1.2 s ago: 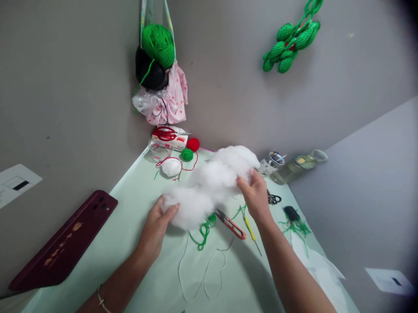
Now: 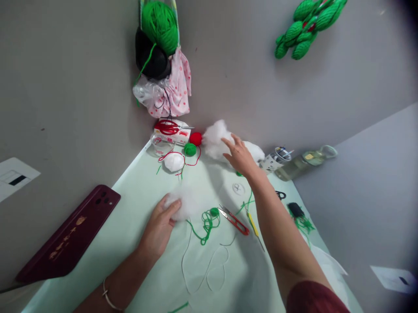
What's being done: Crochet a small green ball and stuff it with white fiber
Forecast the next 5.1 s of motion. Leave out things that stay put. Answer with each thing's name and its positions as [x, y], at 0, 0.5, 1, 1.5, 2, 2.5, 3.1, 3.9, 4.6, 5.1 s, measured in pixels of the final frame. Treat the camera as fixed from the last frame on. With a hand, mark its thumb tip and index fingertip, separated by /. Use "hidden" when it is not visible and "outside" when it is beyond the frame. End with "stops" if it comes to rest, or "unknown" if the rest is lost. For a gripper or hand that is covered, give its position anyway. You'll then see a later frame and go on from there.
small green crochet ball with trailing yarn: [214, 212] [214, 212] [214, 212] [214, 212] [214, 220] [210, 232] [207, 231] [201, 231] [202, 232] [209, 225]
large clump of white fiber stuffing: [216, 141] [207, 155] stops
small tuft of white fiber stuffing: [185, 203] [199, 232] [197, 230] [183, 235] [184, 232] [192, 244] [192, 242] [190, 243] [193, 246] [195, 231]
left hand: [184, 197]/[181, 193] [212, 228]/[209, 220] [207, 233]/[201, 228] [196, 216]/[187, 222] [193, 225]/[192, 205] [212, 230]/[212, 224] [211, 225]/[204, 226] [208, 220]/[195, 233] [210, 220]/[193, 235] [207, 231]/[202, 229]
right hand: [226, 154]/[222, 139] [208, 222]/[202, 224] [212, 236]/[214, 211] [223, 221]/[210, 207] [219, 217]/[215, 218] [233, 234]/[228, 235] [202, 243]/[203, 224] [205, 238]/[205, 246] [203, 240]/[202, 233] [213, 232]/[212, 238]

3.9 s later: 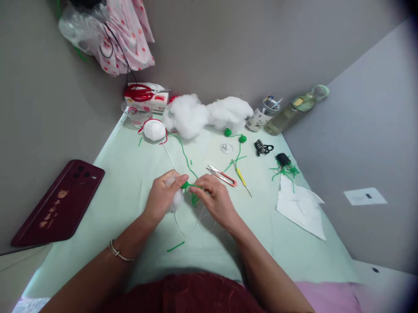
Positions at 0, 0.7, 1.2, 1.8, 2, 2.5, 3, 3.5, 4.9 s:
small green crochet ball with trailing yarn: [185, 185] [186, 187] [193, 180] [191, 182] [189, 184] [196, 185] [202, 173] [197, 178] hidden
small tuft of white fiber stuffing: [174, 197] [177, 198] [179, 187] [179, 186] [178, 186] [175, 190] [181, 180] [191, 196] [192, 196]
left hand: [190, 175]/[180, 188] [191, 174]/[178, 190] [191, 184]/[186, 183] [186, 183]/[183, 185] [186, 185]/[181, 185] [174, 165]/[179, 170] [185, 177]/[184, 171] [195, 189]/[192, 181] [192, 187]/[188, 181]
right hand: [190, 190]/[191, 197] [188, 193]/[187, 187] [197, 185]/[197, 190] [197, 182]/[202, 192] [200, 179]/[205, 185] [194, 188]/[195, 195] [203, 176]/[207, 186] [202, 191]/[199, 194] [195, 187]/[202, 192]

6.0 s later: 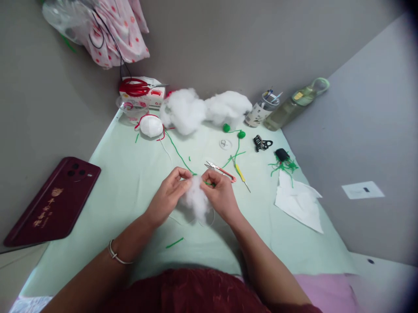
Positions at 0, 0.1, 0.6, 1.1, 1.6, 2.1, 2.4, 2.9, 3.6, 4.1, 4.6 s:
small tuft of white fiber stuffing: [197, 199] [197, 201] [190, 204] [194, 203] [188, 206] [197, 201] [194, 203] [192, 205] [190, 208] [197, 203] [191, 208]
right hand: [198, 184]/[204, 189] [199, 183]/[205, 189] [192, 188]/[198, 194] [196, 182]/[200, 189] [191, 188]/[199, 193] [199, 181]/[205, 188] [198, 185]/[199, 190] [192, 190]/[197, 194] [192, 191]/[195, 195] [198, 182]/[205, 189] [192, 189]/[198, 194]

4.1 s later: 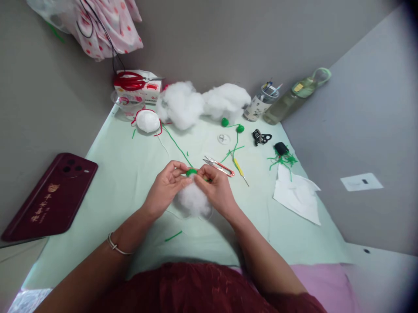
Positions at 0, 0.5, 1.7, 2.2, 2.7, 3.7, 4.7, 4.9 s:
small green crochet ball with trailing yarn: [191, 172] [186, 174] [190, 172] [189, 172] [182, 171] [190, 171] [184, 172] [185, 172]
small tuft of white fiber stuffing: [194, 197] [188, 201] [193, 192] [194, 192] [185, 191] [192, 188] [186, 189] [186, 189]
left hand: [194, 176]/[185, 172] [191, 176]/[181, 171] [192, 177]/[184, 173] [190, 177]/[184, 172] [185, 172]/[176, 169] [191, 175]/[185, 173] [187, 172]/[178, 171] [189, 174]/[180, 172]
right hand: [195, 176]/[202, 183] [189, 183]/[195, 188] [196, 181]/[197, 185] [194, 180]/[202, 184] [187, 182]/[187, 188] [192, 181]/[199, 187] [190, 177]/[195, 179] [185, 180]/[196, 191]

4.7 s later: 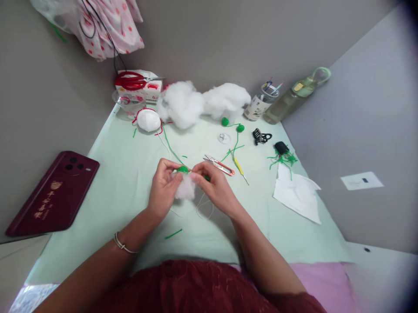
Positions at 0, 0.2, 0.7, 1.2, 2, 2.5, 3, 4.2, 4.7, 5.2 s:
right hand: [190, 175]/[195, 177] [185, 177]/[196, 189] [192, 179]/[196, 187] [196, 181]/[199, 183] [197, 180]/[200, 182] [186, 184]/[186, 189] [195, 174]/[200, 172] [201, 171]/[206, 179] [190, 179]/[196, 187] [190, 182]/[191, 193]

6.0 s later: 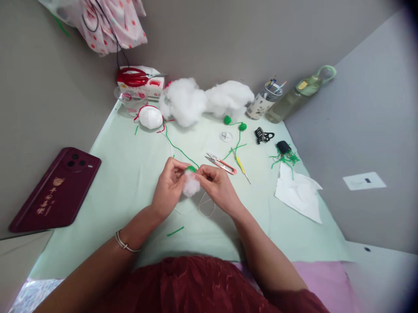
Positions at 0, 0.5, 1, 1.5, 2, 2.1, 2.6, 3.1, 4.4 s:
right hand: [191, 174]/[200, 185] [195, 184]/[197, 190] [198, 175]/[204, 183] [193, 178]/[197, 185] [192, 179]/[194, 189] [189, 177]/[194, 187] [195, 174]/[199, 183] [194, 174]/[198, 183] [194, 178]/[194, 185]

